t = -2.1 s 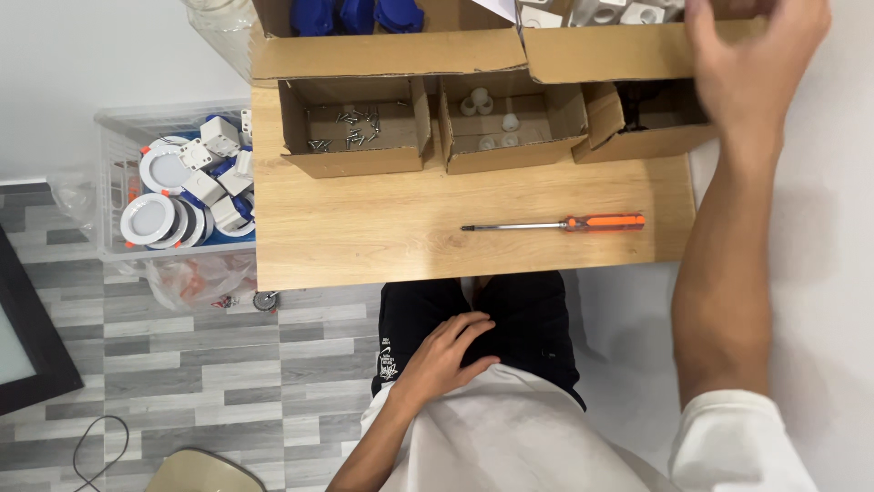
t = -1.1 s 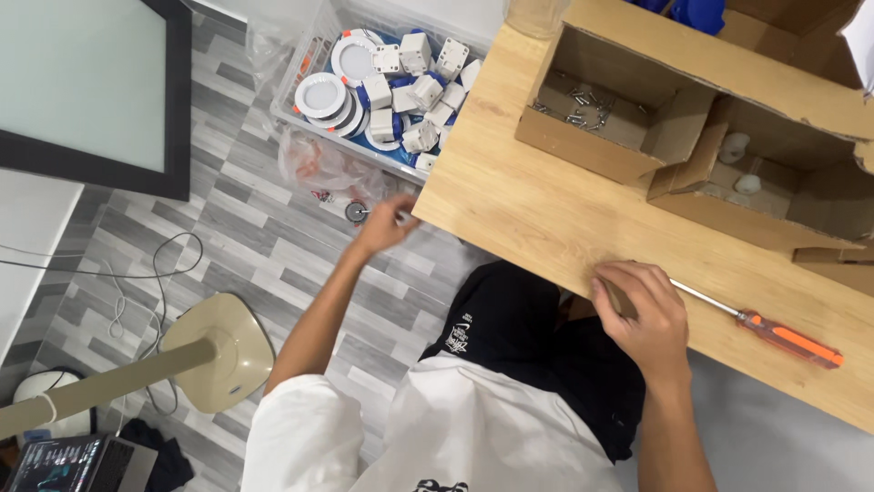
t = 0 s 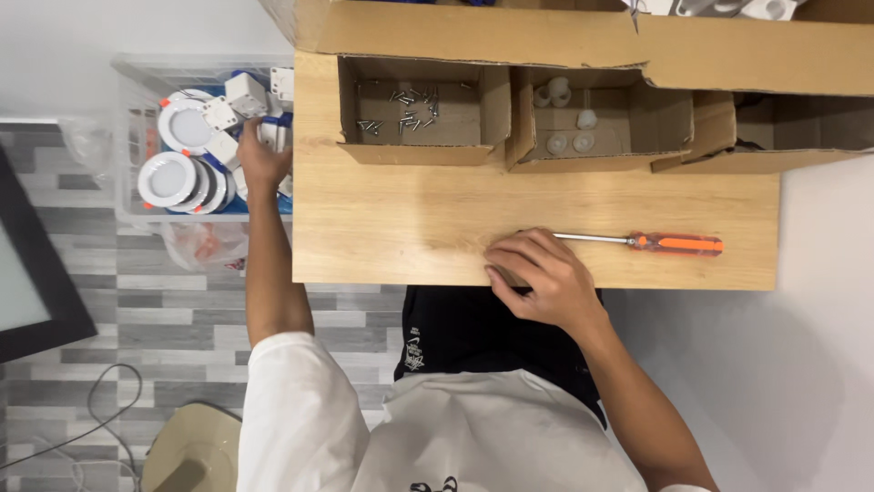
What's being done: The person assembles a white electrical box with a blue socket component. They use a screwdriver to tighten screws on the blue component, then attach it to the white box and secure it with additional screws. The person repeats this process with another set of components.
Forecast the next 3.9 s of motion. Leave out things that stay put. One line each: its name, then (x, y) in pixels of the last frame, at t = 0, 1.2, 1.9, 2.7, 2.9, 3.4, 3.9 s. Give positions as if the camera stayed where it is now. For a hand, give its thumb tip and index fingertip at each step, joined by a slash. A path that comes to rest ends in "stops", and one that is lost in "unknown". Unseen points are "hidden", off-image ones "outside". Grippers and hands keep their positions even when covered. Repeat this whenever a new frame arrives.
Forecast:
white electrical box with blue socket: (270, 135) (552, 280) stops
left hand: (291, 147)/(262, 110) (541, 313)/(559, 268) (555, 291)/(554, 275) (547, 298)/(562, 273) (547, 297)/(553, 274) (544, 295)/(543, 278) (548, 296)/(522, 292)
right hand: (492, 273)/(488, 270) (545, 310)/(556, 265) stops

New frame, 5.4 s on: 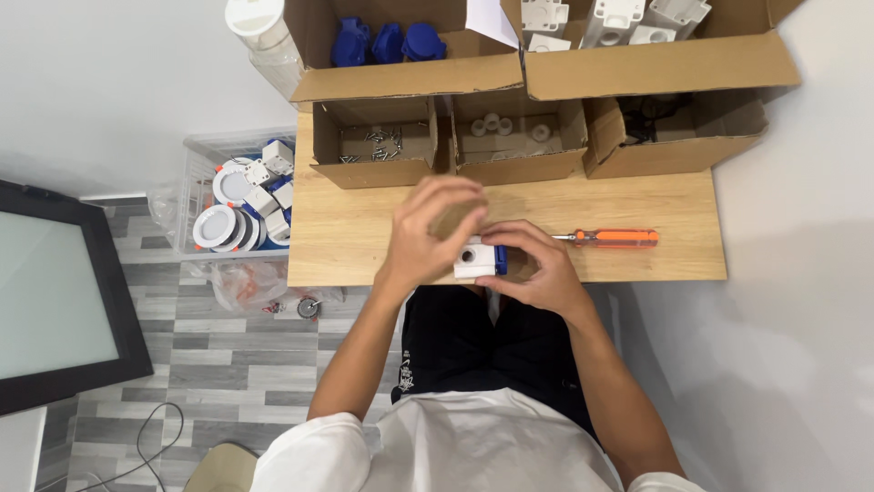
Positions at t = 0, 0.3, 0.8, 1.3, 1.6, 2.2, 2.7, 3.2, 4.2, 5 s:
orange-handled screwdriver: (569, 236) (569, 236) (569, 241) (621, 284) (604, 292) (598, 294) (598, 290) (599, 295) stops
left hand: (490, 217)/(488, 202) (506, 281)/(498, 241) (501, 286)/(496, 249) (497, 280)/(492, 244) (498, 280)/(491, 245) (498, 281)/(492, 247) (499, 281)/(491, 247) (498, 281)/(492, 246) (497, 282)/(491, 245) (484, 284)/(491, 246)
right hand: (479, 287)/(485, 247) (502, 293)/(512, 248) (605, 262)/(611, 246) (682, 301)/(693, 295) (662, 309)/(674, 303) (653, 301)/(648, 304) (641, 321)/(651, 311) (648, 318)/(655, 305) (664, 294)/(645, 298) (651, 309)/(655, 296)

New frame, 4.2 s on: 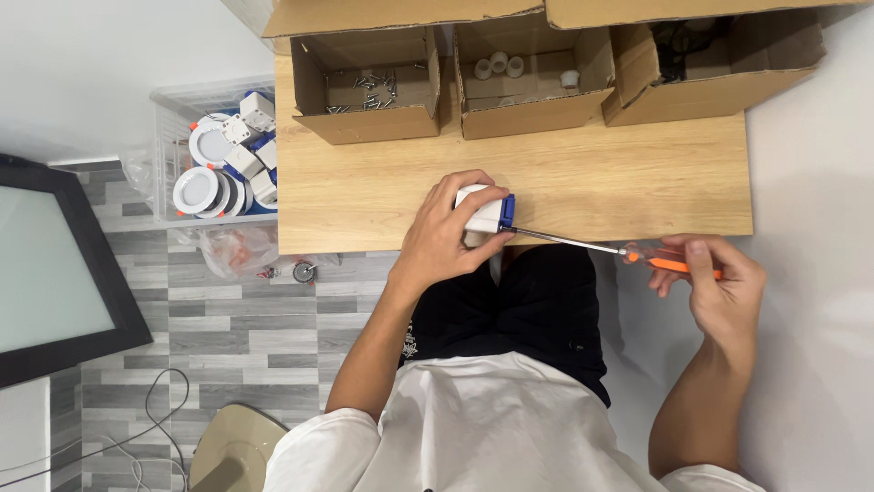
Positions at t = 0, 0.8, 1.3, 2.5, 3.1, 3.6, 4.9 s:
orange-handled screwdriver: (617, 251) (620, 251) (620, 251) (626, 251) (628, 251) (627, 252) (651, 252)
left hand: (513, 239)/(507, 199) (498, 242)/(507, 200) (499, 240)/(507, 199) (504, 237)/(505, 196) (504, 235)/(506, 196) (504, 235)/(506, 196) (455, 147)/(448, 146)
right hand: (693, 247)/(669, 252) (675, 263)/(681, 249) (673, 265)/(672, 251) (677, 283)/(696, 266) (676, 280)/(697, 262) (678, 275)/(688, 261) (713, 285)/(720, 277)

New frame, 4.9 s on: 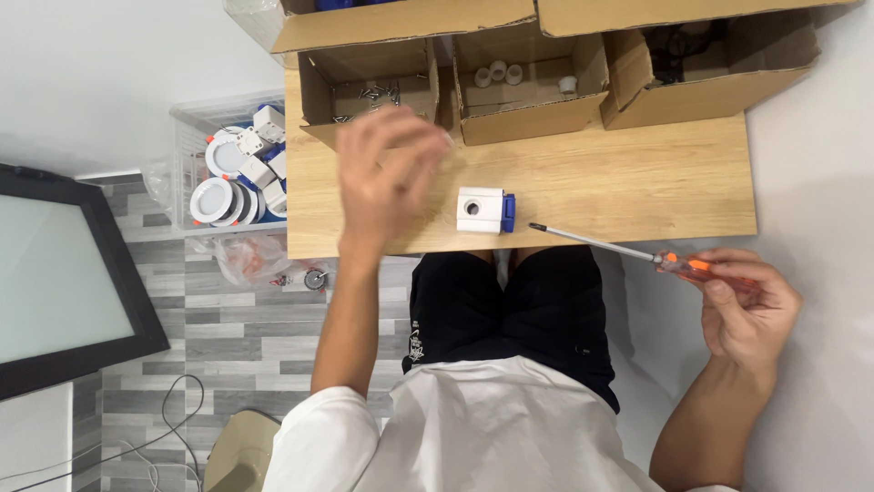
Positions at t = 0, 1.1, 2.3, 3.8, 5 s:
orange-handled screwdriver: (650, 257) (661, 247) (616, 253) stops
left hand: (451, 158)/(444, 157) (521, 243)/(503, 209) (513, 249)/(503, 216) stops
right hand: (713, 289)/(720, 280) (741, 274)/(743, 266) (688, 259)/(666, 267) (657, 281)/(660, 254) (654, 281)/(667, 257)

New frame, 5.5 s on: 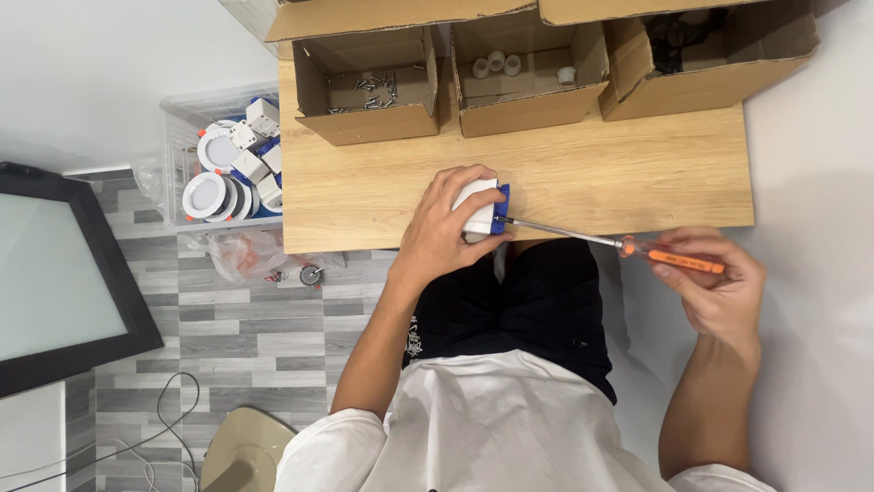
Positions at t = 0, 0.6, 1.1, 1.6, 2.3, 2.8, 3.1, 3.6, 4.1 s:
small metal screw: (498, 219) (498, 219) (498, 219) (498, 221) (497, 220) (497, 216) (500, 214) (503, 222) (453, 174)
left hand: (515, 240)/(504, 202) (496, 228)/(503, 204) (496, 229)/(503, 204) (496, 229)/(504, 204) (497, 228)/(503, 204) (498, 230)/(503, 207) (498, 233)/(502, 213) (507, 231)/(509, 219) (450, 187)/(450, 179)
right hand: (659, 276)/(679, 259) (670, 267)/(681, 254) (678, 251)/(669, 249) (679, 251)/(664, 243) (678, 248)/(665, 247) (664, 267)/(660, 245) (662, 276)/(664, 258) (670, 286)/(681, 272) (680, 278)/(689, 263)

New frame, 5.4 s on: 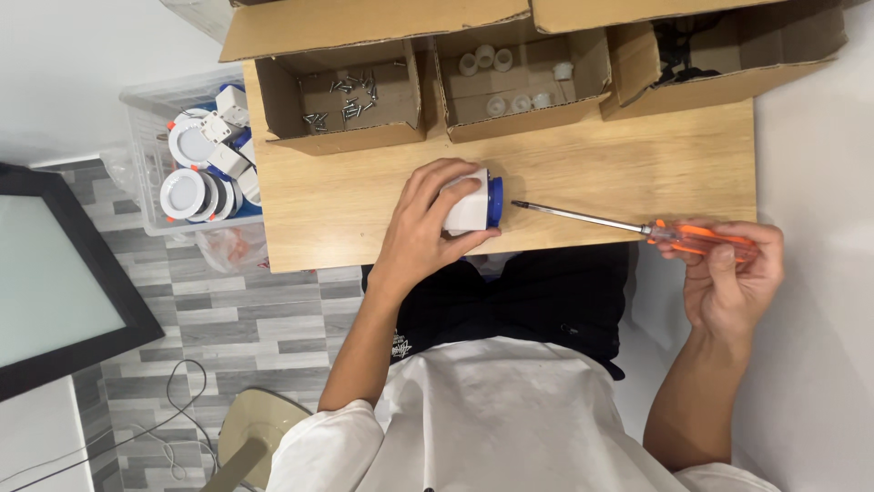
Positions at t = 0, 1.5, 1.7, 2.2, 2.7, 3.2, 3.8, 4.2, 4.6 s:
orange-handled screwdriver: (638, 228) (624, 246) (625, 245) (621, 251) (620, 246) stops
left hand: (506, 238)/(481, 193) (497, 237)/(501, 217) stops
right hand: (726, 250)/(725, 240) (687, 254)/(687, 245) (677, 270)/(694, 251) (682, 256)/(678, 239) (695, 247)/(674, 230) (667, 270)/(688, 234) (666, 277)/(692, 247) (682, 258)/(691, 240) (694, 236)/(675, 237)

